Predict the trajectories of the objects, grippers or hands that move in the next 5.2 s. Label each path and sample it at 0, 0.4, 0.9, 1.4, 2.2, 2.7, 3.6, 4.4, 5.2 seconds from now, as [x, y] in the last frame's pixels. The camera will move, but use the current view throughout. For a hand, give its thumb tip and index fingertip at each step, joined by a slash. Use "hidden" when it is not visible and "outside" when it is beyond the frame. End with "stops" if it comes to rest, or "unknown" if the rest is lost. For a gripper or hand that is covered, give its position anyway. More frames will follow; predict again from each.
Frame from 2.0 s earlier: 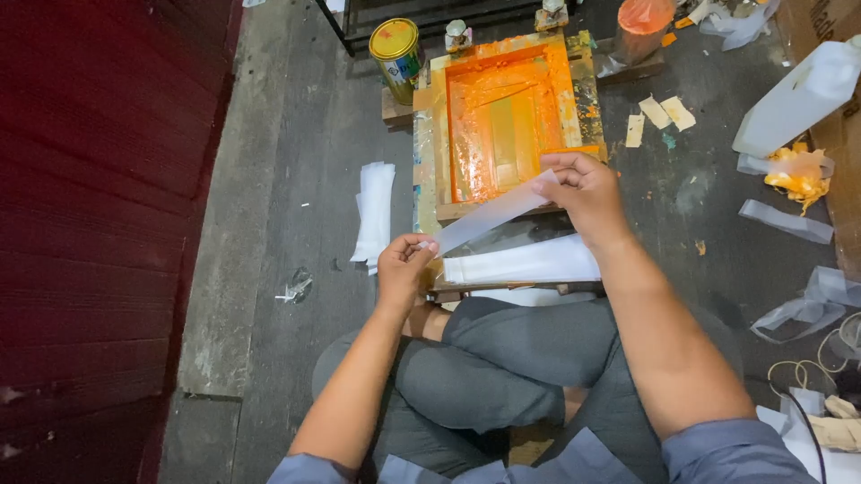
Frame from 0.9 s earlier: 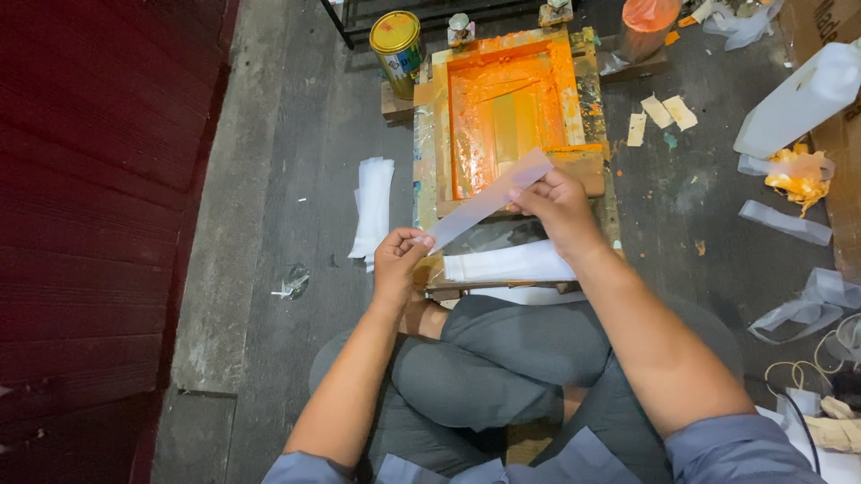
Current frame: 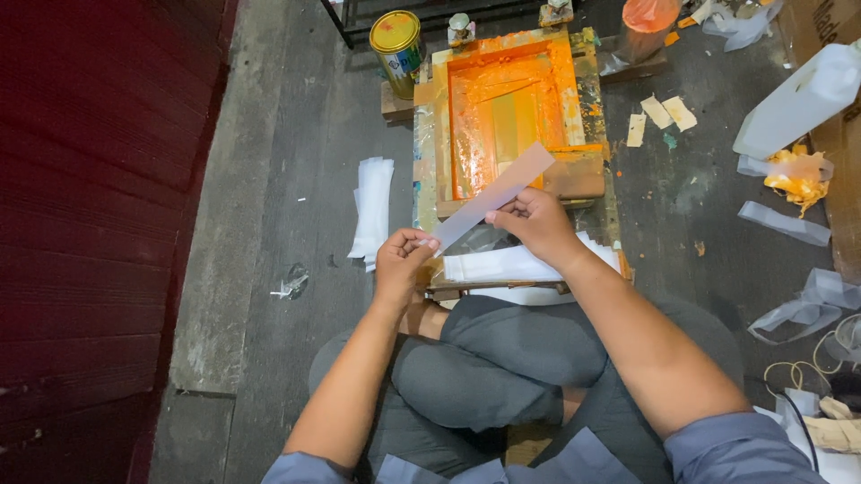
translucent white strip: [492, 199] [495, 199] [496, 198] [495, 198] [490, 197] [492, 197] [504, 202] [497, 201] [497, 219]
left hand: [436, 242]/[429, 237] [439, 245]/[432, 239] [441, 246]/[433, 240] [442, 246]/[433, 239] [434, 244]/[427, 237] [430, 243]/[423, 236] [428, 249]/[438, 237] [446, 249]/[439, 230] [440, 268]/[448, 238]
right hand: [488, 217]/[492, 215] [505, 197]/[510, 194] [522, 181]/[529, 180] [522, 182]/[530, 180] [525, 185]/[528, 174] [536, 176]/[536, 170] [543, 175]/[563, 144] [478, 221]/[486, 211] [546, 167]/[544, 154]

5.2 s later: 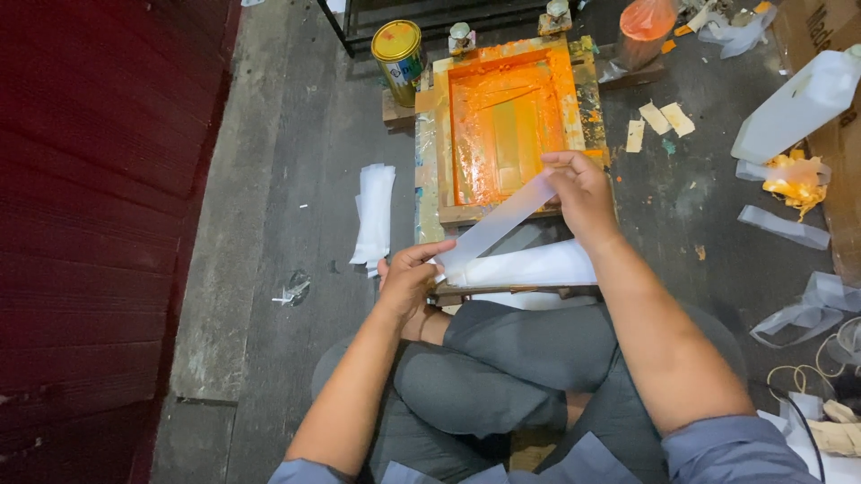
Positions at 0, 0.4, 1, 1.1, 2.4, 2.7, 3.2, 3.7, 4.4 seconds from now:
translucent white strip: [498, 223] [469, 244] [458, 250] [454, 254] [505, 176] [513, 175] [518, 176] [529, 179] [517, 227]
wooden printing screen with orange ink: [510, 128] [510, 129] [504, 131] [505, 125] [507, 79] [513, 79] [514, 78] [513, 77] [509, 110]
wooden squeegee: [576, 174] [575, 173] [572, 169] [572, 163] [597, 78] [603, 77] [605, 77] [606, 76] [587, 131]
left hand: [442, 272]/[449, 242] [423, 270]/[438, 240] [409, 274]/[429, 241] [411, 274]/[432, 241] [502, 229]/[488, 196] [514, 227]/[500, 196] [522, 234]/[517, 207] [527, 237]/[523, 211] [410, 230]/[414, 230]
right hand: [545, 173]/[544, 160] [530, 219]/[523, 184] [533, 211]/[531, 186] [530, 204]/[533, 183] [532, 130]/[532, 107] [535, 128]/[534, 108] [537, 129]/[537, 107] [537, 128]/[537, 106] [538, 185]/[535, 147]

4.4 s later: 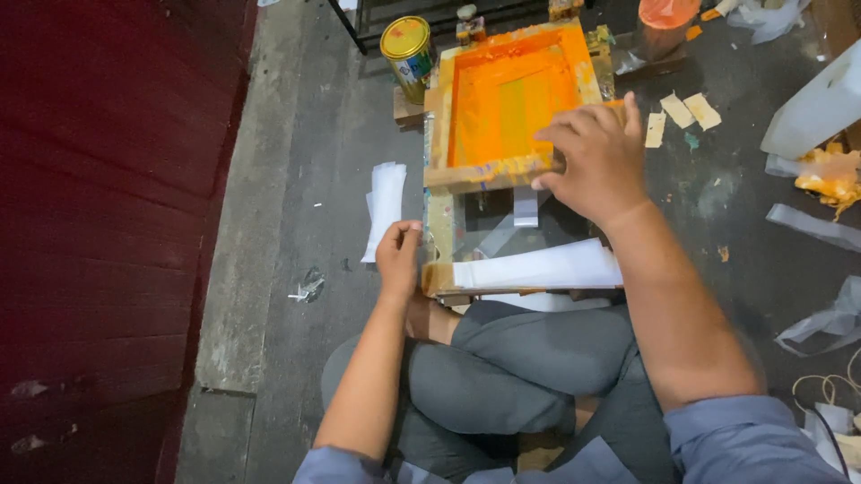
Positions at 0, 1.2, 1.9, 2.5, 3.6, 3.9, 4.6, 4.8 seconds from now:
wooden printing screen with orange ink: [514, 104] [515, 130] stops
wooden squeegee: [592, 124] [583, 153] [538, 166] [534, 176] [533, 185] [540, 145] [533, 186] [534, 179]
right hand: [544, 180]/[539, 141] [581, 164]/[564, 150] [536, 178]/[516, 166] [527, 185]/[518, 177] [524, 193]/[514, 185] [538, 160]/[520, 140] [524, 196]/[513, 189] [525, 187]/[515, 177]

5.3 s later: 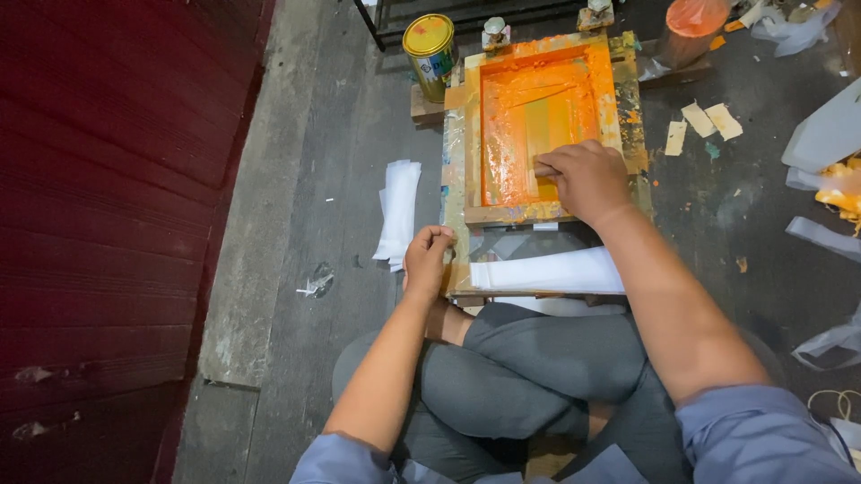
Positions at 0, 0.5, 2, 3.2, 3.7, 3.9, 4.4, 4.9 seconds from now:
wooden squeegee: [565, 163] [561, 187] [561, 152] [560, 158] [559, 181] [558, 188] [558, 187] [557, 167]
right hand: [560, 176]/[542, 160] [549, 200]/[539, 192] [554, 166]/[540, 150] [557, 170]/[540, 155] [548, 189]/[537, 181] [546, 197]/[536, 190] [544, 195]/[535, 188] [544, 175]/[535, 162]

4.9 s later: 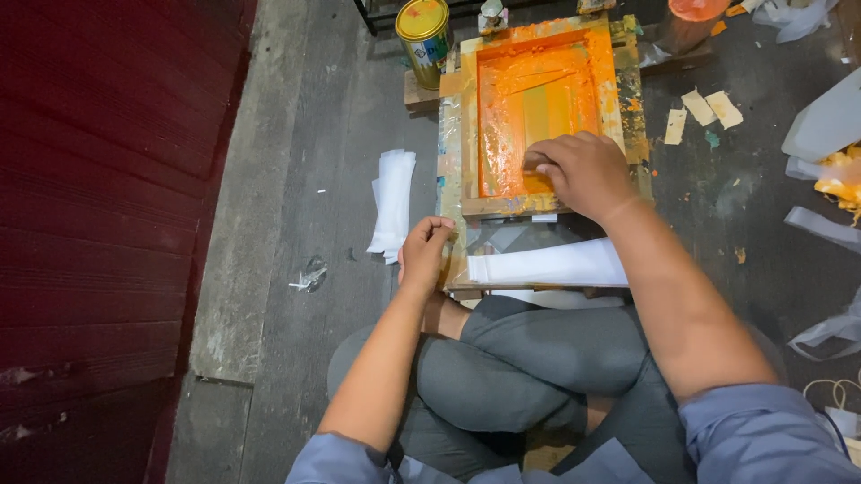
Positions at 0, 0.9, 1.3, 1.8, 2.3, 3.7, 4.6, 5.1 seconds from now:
wooden squeegee: [556, 159] [554, 167] [557, 167] [555, 179] [555, 179] [571, 191] [569, 190] [570, 159]
right hand: [543, 166]/[534, 153] [543, 176]/[534, 168] [547, 177]/[537, 169] [545, 187]/[535, 180] [545, 187]/[535, 178] [573, 203]/[547, 182] [571, 211]/[547, 182] [570, 191]/[554, 153]

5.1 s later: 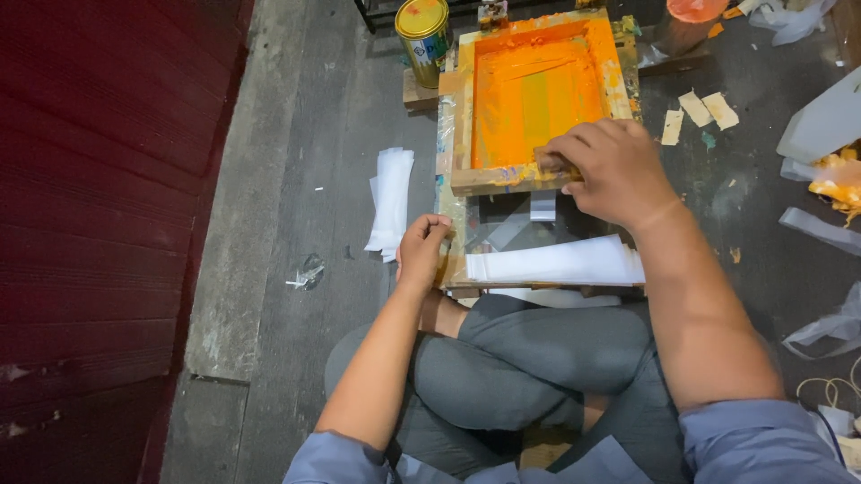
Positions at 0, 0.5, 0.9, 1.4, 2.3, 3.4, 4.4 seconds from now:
translucent white strip: [542, 204] [542, 204] [542, 204] [589, 171] [608, 205] [487, 187] [507, 169]
wooden printing screen with orange ink: [540, 101] [537, 86] [536, 81] [541, 71] [548, 75] [541, 115] [541, 115]
wooden squeegee: [569, 157] [568, 131] [571, 114] [580, 94] [586, 98] [564, 186] [567, 184]
left hand: [444, 223]/[449, 223] [443, 225]/[448, 224] [467, 230]/[469, 225] [544, 235]/[546, 198] [454, 239]/[468, 222] [419, 227]/[419, 220] [450, 231]/[447, 224]
right hand: [569, 190]/[553, 151] [569, 165]/[553, 124] [566, 150]/[551, 113] [570, 130]/[550, 97] [573, 134]/[555, 103] [565, 207]/[538, 173] [470, 213]/[475, 215]

